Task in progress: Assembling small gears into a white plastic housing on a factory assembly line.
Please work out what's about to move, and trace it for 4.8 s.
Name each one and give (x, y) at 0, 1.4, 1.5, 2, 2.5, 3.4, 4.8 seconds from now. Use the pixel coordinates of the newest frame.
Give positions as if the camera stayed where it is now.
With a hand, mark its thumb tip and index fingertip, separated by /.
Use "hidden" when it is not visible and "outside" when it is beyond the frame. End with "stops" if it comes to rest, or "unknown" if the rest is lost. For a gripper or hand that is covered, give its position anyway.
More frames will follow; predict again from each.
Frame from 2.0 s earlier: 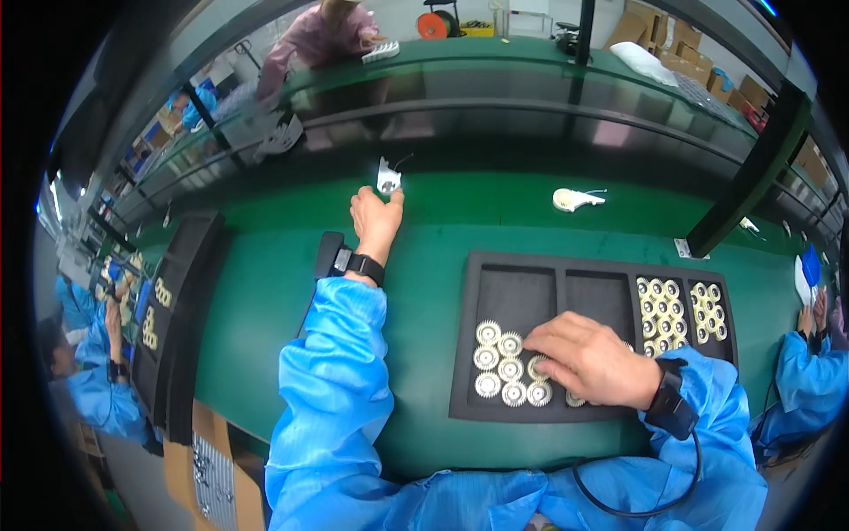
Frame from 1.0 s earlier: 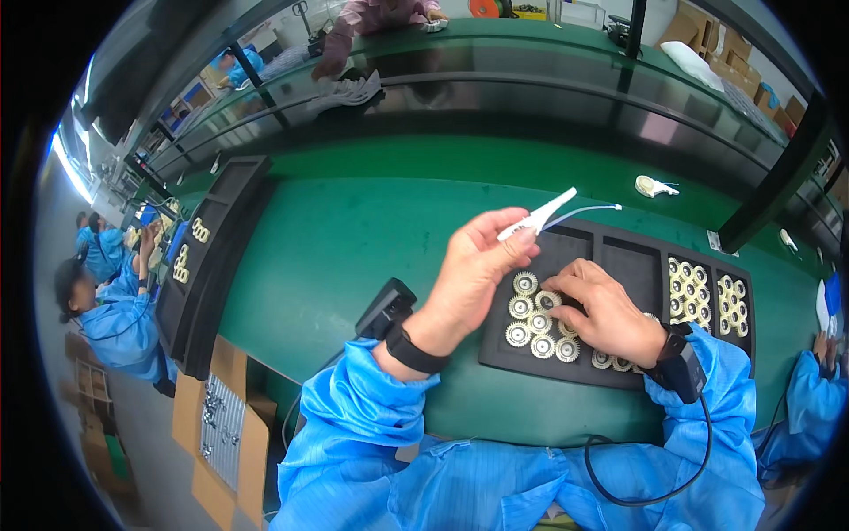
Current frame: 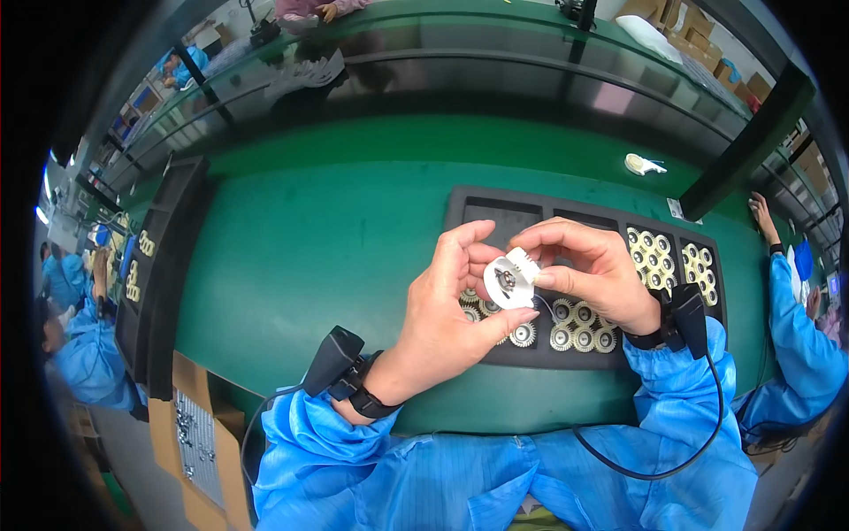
white plastic housing with wire: (507, 283) (432, 150) (420, 126) (457, 115) (624, 159) stops
small cream gear: (524, 263) (409, 144) (404, 140) hidden hidden hidden hidden
small cream gear: (523, 306) (523, 306) (523, 306) hidden hidden hidden (537, 267)
left hand: (531, 315)/(491, 226) (443, 176)/(421, 138) (425, 147)/(405, 121) (452, 129)/(426, 110) (477, 278)/(476, 239) (510, 314)/(499, 291) (521, 287)/(520, 260)
right hand: (537, 282)/(518, 243) (562, 240)/(553, 227) (528, 283)/(520, 269) (507, 335)/(508, 316) (493, 309)/(500, 297) (499, 305)/(497, 277) (540, 284)/(538, 250)

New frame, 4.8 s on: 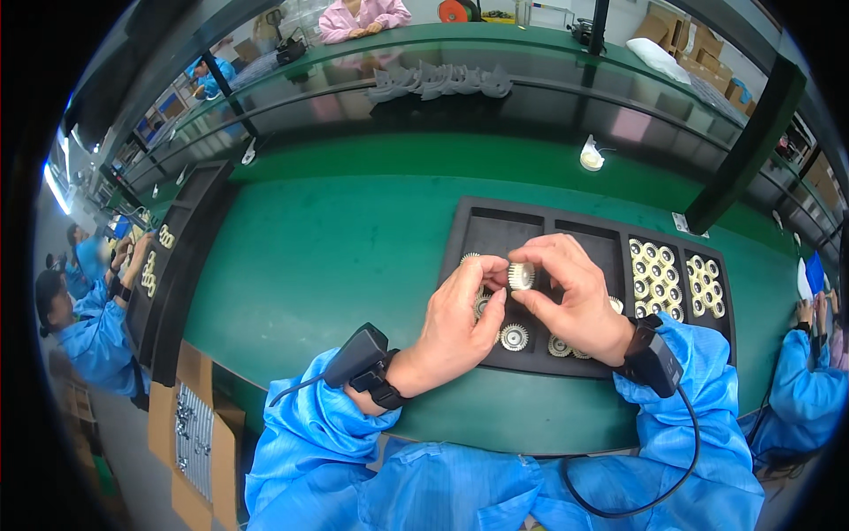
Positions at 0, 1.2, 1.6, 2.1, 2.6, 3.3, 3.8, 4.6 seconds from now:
white plastic housing with wire: (248, 154) (248, 154) (248, 154) (248, 154) (248, 154) (248, 154) (248, 154) (370, 126)
small cream gear: (521, 275) (519, 274) (524, 280) (520, 282) (519, 282) (516, 285) (518, 284) (539, 266)
left hand: (506, 295)/(504, 267) (509, 287)/(509, 269) (509, 292)/(510, 268) (507, 292)/(509, 272) (508, 292)/(509, 271) (504, 299)/(509, 272) (380, 169)/(356, 149) (387, 135)/(368, 130)
right hand: (525, 293)/(521, 257) (533, 288)/(521, 257) (534, 294)/(520, 262) (530, 296)/(518, 266) (529, 298)/(518, 269) (525, 300)/(517, 269) (521, 301)/(519, 268) (544, 284)/(542, 249)

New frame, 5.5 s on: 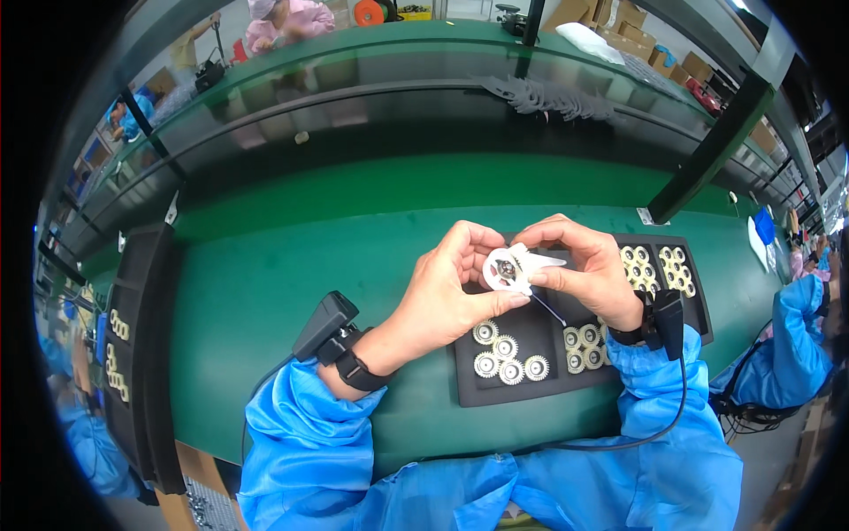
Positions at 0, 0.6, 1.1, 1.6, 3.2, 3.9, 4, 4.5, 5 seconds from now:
white plastic housing with wire: (508, 269) (507, 291) (517, 273) (507, 160) hidden (635, 175) stops
white plastic housing with wire: (171, 211) (171, 211) (171, 211) (171, 211) (283, 166) (505, 242) (507, 242) (510, 251) (507, 256)
small cream gear: (520, 255) (523, 281) (502, 275) hidden hidden hidden hidden hidden hidden
small cream gear: (301, 137) (301, 137) (301, 137) (301, 137) (463, 113) (572, 242) (571, 242) (562, 248) (561, 246)
left hand: (523, 304)/(504, 240) (533, 321)/(506, 242) (527, 314)/(514, 228) (412, 217)/(393, 191) (295, 175)/(273, 168) (495, 270)/(477, 225) (497, 272)/(480, 226) (501, 283)/(487, 234) (500, 287)/(481, 238)
right hand: (531, 277)/(524, 242) (534, 302)/(523, 265) (549, 295)/(526, 254) (517, 168)/(515, 163) (495, 121)/(467, 123) (539, 266)/(549, 226) (539, 266)/(549, 226) (533, 275)/(540, 234) (537, 271)/(539, 232)

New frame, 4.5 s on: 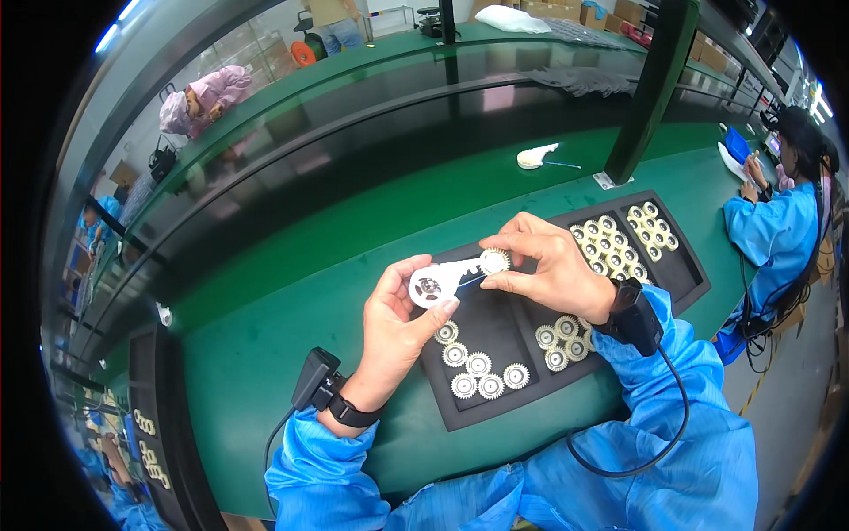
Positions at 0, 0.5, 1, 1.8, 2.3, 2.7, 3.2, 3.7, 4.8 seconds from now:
white plastic housing with wire: (438, 283) (440, 286) (469, 307) (493, 313) (493, 332) (335, 221) (522, 161) stops
white plastic housing with wire: (165, 315) (165, 315) (165, 315) (165, 315) (165, 315) (165, 315) (165, 315) (203, 276) (428, 328)
small cream gear: (494, 262) (490, 261) (466, 297) (457, 316) (455, 330) (323, 239) hidden hidden hidden
small cream gear: (446, 332) (446, 332) (446, 332) (446, 332) (446, 332) (446, 332) (448, 334) (445, 322) (458, 297)
left hand: (456, 306)/(432, 260) (456, 309)/(427, 266) (486, 333)/(453, 289) (496, 339)/(461, 305) (489, 359)/(460, 271) (340, 239)/(316, 220) (246, 256)/(213, 272) (237, 267)/(217, 274) (458, 349)/(421, 290)
right hand: (489, 287)/(485, 243) (492, 282)/(483, 242) (489, 307)/(468, 282) (493, 328)/(474, 296) (493, 351)/(468, 318) (466, 336)/(433, 321) (474, 341)/(442, 327) (456, 335)/(435, 311) (472, 324)/(446, 277)

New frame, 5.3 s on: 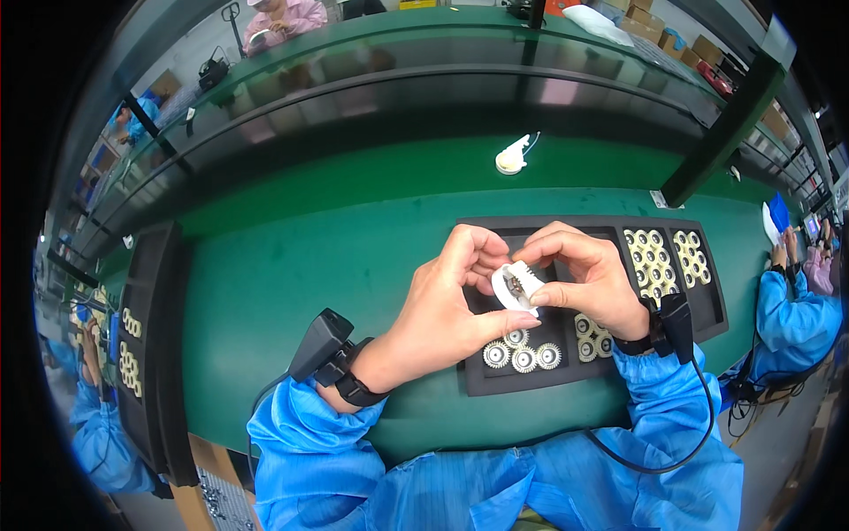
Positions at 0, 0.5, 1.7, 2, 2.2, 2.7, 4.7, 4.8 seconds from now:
white plastic housing with wire: (512, 289) (495, 276) (386, 164) (540, 183) stops
small cream gear: (525, 277) (499, 266) hidden hidden hidden hidden hidden hidden
small cream gear: (496, 324) (496, 324) (496, 324) (485, 333) (516, 264) (517, 233) (509, 280) (509, 280)
left hand: (534, 321)/(503, 248) (514, 300)/(508, 238) (388, 173)/(361, 146) (434, 195)/(428, 155) (492, 255)/(498, 223) (484, 253)/(479, 223) (486, 387)/(480, 376) (488, 380)/(486, 369)
right hand: (530, 301)/(519, 258) (514, 315)/(503, 258) (497, 347)/(489, 319) (476, 340)/(475, 321) (499, 258)/(504, 250) (501, 239)/(489, 216) (593, 411)/(575, 401) (593, 412)/(573, 392)

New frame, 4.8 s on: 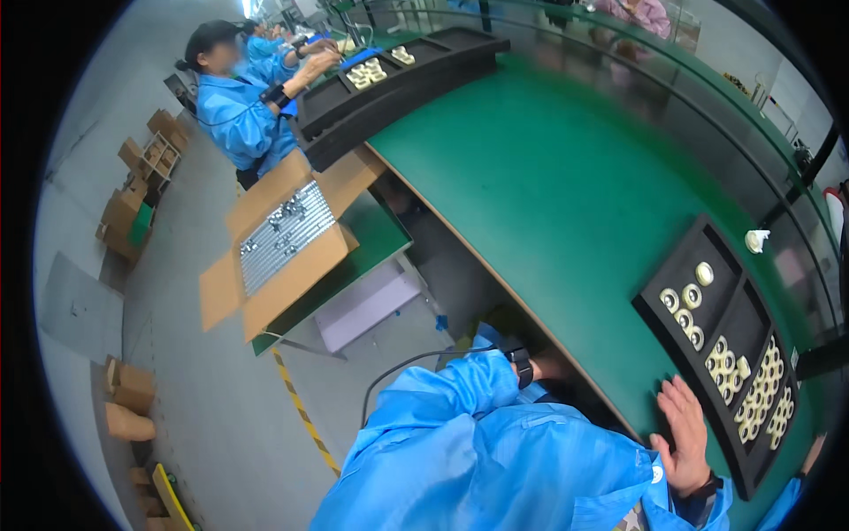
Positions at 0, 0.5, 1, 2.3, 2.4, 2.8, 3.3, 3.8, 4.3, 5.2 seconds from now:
small cream gear: (704, 273) (704, 273) (704, 273) (704, 273) (704, 273) (704, 273) (704, 273) (704, 273) (704, 273) (698, 296)
left hand: (578, 363)/(583, 356) (558, 396)/(556, 396) (485, 461)/(477, 460) unknown
right hand: (652, 437)/(660, 401) (664, 425)/(657, 414) (678, 439)/(676, 426) (564, 405)/(566, 399) (565, 408)/(567, 402) (567, 445)/(568, 438) (575, 451)/(576, 444) (568, 444)/(568, 436) (602, 491)/(600, 481) (700, 312)/(706, 287)

